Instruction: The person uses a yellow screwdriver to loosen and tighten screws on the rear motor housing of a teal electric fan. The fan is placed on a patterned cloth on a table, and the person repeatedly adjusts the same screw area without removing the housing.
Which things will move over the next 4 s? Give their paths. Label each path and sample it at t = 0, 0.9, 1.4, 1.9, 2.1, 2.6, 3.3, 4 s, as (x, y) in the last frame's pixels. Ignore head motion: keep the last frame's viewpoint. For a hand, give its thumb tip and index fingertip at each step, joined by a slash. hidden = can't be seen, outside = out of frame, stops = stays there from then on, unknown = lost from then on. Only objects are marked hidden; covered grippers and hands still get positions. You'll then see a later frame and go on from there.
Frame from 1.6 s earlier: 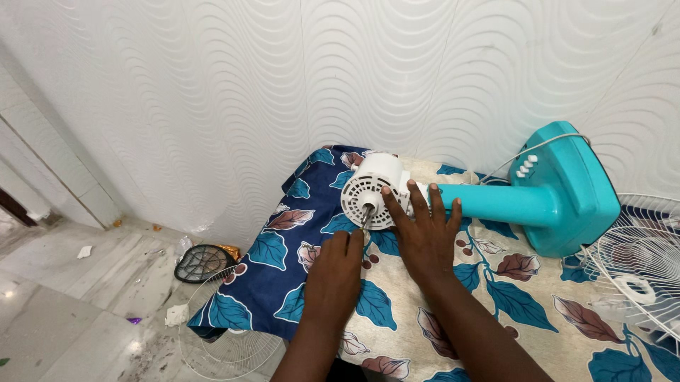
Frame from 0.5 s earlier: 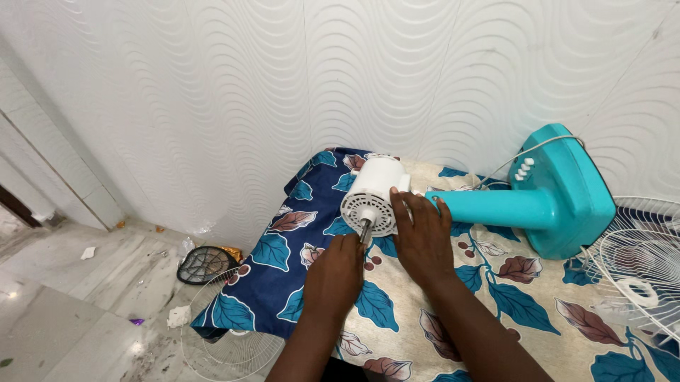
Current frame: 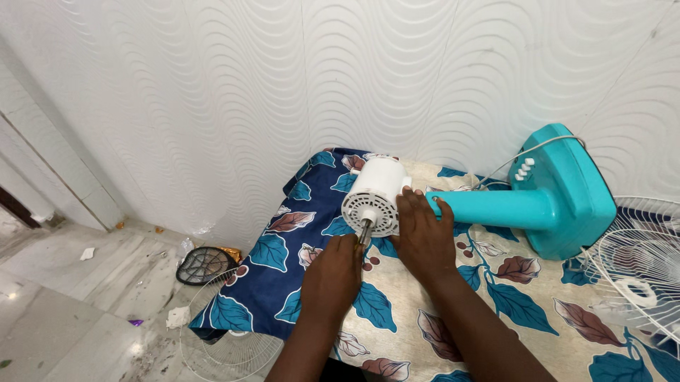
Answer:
left hand: (362, 247)/(355, 245) (361, 249)/(353, 251) (359, 249)/(352, 251) (359, 252)/(349, 260) (363, 254)/(354, 261) (363, 254)/(355, 261) (360, 246)/(359, 265) (362, 248)/(352, 260)
right hand: (388, 235)/(400, 197) (392, 233)/(401, 198) (392, 236)/(404, 195) (397, 246)/(408, 203) (400, 250)/(410, 206) stops

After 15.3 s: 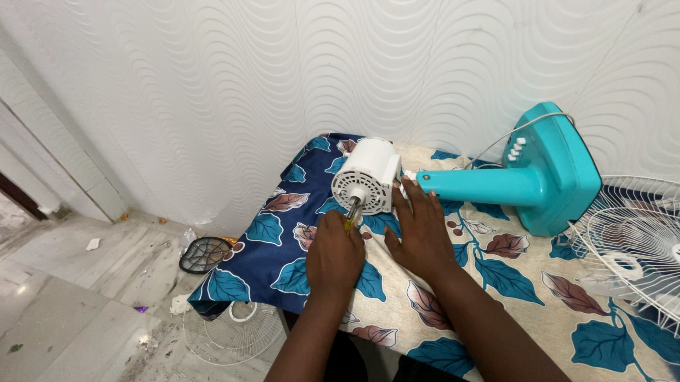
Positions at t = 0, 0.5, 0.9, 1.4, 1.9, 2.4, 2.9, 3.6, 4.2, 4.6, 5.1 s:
yellow screwdriver: (348, 223) (350, 220) (351, 220) (351, 230) (366, 233) (394, 226) (390, 220) stops
left hand: (354, 224)/(343, 222) (351, 222)/(344, 230) (352, 223)/(344, 230) (363, 226)/(352, 230) (358, 225)/(356, 236) (349, 199)/(354, 207) (349, 198)/(357, 219) (354, 202)/(359, 215) (361, 214)/(360, 221) (353, 214)/(353, 211) (354, 202)/(357, 211)
right hand: (387, 231)/(397, 186) (387, 230)/(397, 187) (388, 230)/(397, 187) (385, 229)/(387, 203) (371, 247)/(363, 226) (382, 233)/(386, 220) (384, 224)/(385, 213) stops

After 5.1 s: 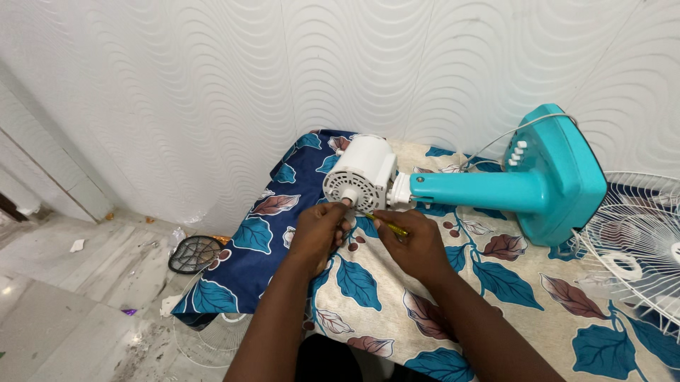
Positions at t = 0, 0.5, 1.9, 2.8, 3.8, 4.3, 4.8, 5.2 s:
yellow screwdriver: (384, 222) (372, 219) (380, 231) (355, 240) (345, 247) (353, 247) (349, 229) (352, 223)
left hand: (347, 205)/(350, 214) (347, 203)/(351, 219) (346, 202)/(353, 226) (349, 218)/(349, 225) (356, 231)/(357, 233) (372, 241)/(346, 236) (359, 238)/(344, 235) (356, 229)/(350, 231)
right hand: (377, 226)/(377, 213) (371, 232)/(369, 219) (371, 235)/(368, 226) (370, 236)/(373, 205) (372, 215)/(379, 171) (373, 215)/(380, 171) (374, 214)/(379, 170) (390, 219)/(387, 173)

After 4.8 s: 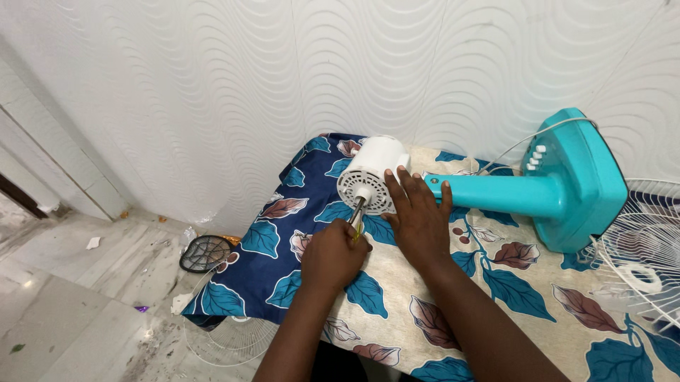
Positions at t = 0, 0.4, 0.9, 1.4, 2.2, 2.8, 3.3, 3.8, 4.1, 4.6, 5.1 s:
left hand: (367, 243)/(351, 240) (364, 233)/(358, 236) (361, 232)/(361, 236) (364, 235)/(358, 233) (369, 223)/(348, 221) (360, 229)/(343, 223) (361, 223)/(348, 230) (357, 222)/(350, 233) (361, 226)/(345, 230) stops
right hand: (382, 218)/(389, 174) (399, 224)/(397, 177) (402, 232)/(403, 185) stops

